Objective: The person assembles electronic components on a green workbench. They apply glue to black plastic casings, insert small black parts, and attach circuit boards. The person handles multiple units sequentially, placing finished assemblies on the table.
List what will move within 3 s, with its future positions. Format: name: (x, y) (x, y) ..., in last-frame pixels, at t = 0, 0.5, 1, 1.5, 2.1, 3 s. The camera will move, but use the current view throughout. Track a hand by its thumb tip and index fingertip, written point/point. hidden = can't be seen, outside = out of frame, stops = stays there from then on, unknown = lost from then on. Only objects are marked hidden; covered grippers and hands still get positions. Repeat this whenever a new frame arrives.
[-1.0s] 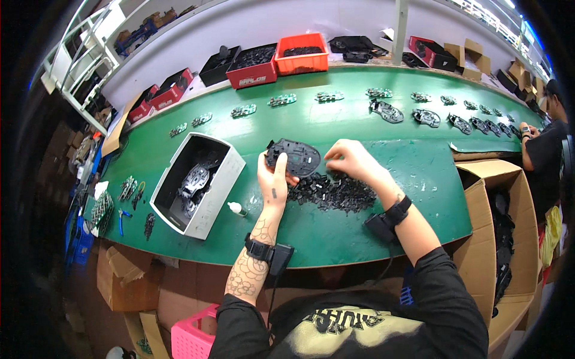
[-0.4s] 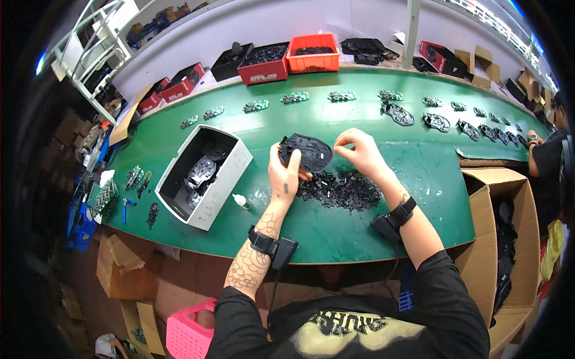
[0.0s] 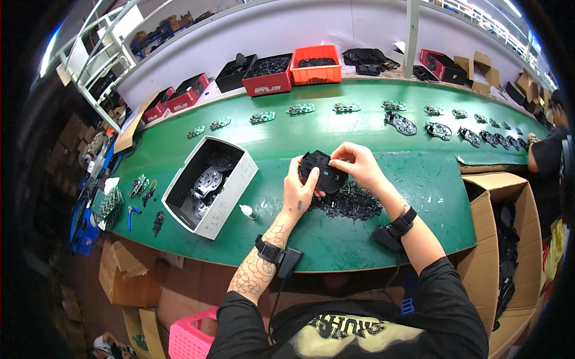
black plastic mouse casing: (323, 172) (325, 176) (336, 147) (366, 127) (373, 127) (373, 127)
black plastic mouse casing: (208, 181) (208, 181) (208, 181) (208, 181) (179, 170) (315, 172)
left hand: (316, 168)/(311, 160) (322, 173)/(317, 164) (305, 174)/(288, 153) (194, 191)/(184, 195) (165, 168)/(160, 165) (298, 167)/(292, 159)
right hand: (332, 163)/(333, 159) (333, 170)/(328, 164) (352, 150)/(350, 151) (385, 128)/(378, 127) (329, 171)/(326, 167) (326, 170)/(326, 166)

